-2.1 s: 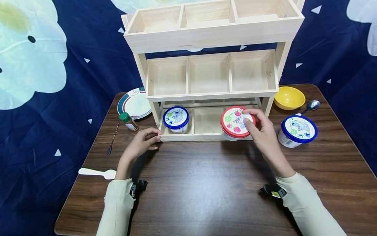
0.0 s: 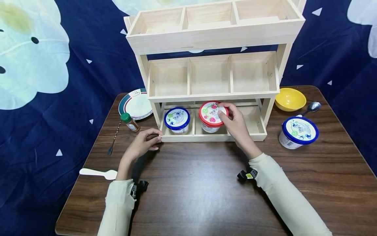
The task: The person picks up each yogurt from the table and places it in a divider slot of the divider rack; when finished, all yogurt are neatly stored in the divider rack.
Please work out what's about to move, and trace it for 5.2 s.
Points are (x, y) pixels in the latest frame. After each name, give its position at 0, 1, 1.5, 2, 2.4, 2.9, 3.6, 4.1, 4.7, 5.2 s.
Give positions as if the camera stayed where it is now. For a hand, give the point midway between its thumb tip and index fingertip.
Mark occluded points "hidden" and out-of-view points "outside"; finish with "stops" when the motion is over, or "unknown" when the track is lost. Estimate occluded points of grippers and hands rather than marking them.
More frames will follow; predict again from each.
right hand: (214, 109) (208, 114) (214, 113) (224, 112) (237, 110) (249, 111) (271, 110) (281, 108) (300, 110) (311, 117)

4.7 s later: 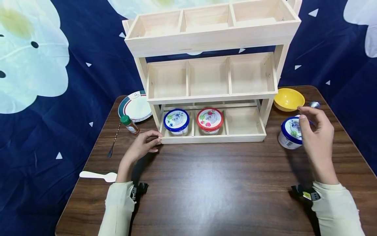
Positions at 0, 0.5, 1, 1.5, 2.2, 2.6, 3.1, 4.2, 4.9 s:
yogurt cup with blue lid: (296, 132) (296, 132) (296, 132) (296, 132) (297, 132) (296, 132) (296, 132) (305, 125) (304, 122)
right hand: (298, 110) (310, 117) (313, 122) (312, 125) (308, 127) (304, 129) (303, 129) (312, 122) (311, 118)

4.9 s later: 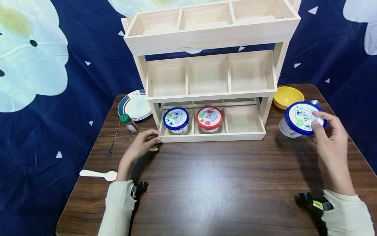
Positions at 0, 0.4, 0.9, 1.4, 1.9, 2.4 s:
yogurt cup with blue lid: (303, 120) (292, 122) (280, 123) (269, 122) (257, 118) (250, 114)
right hand: (311, 116) (298, 118) (284, 120) (272, 118) (260, 113) (253, 109)

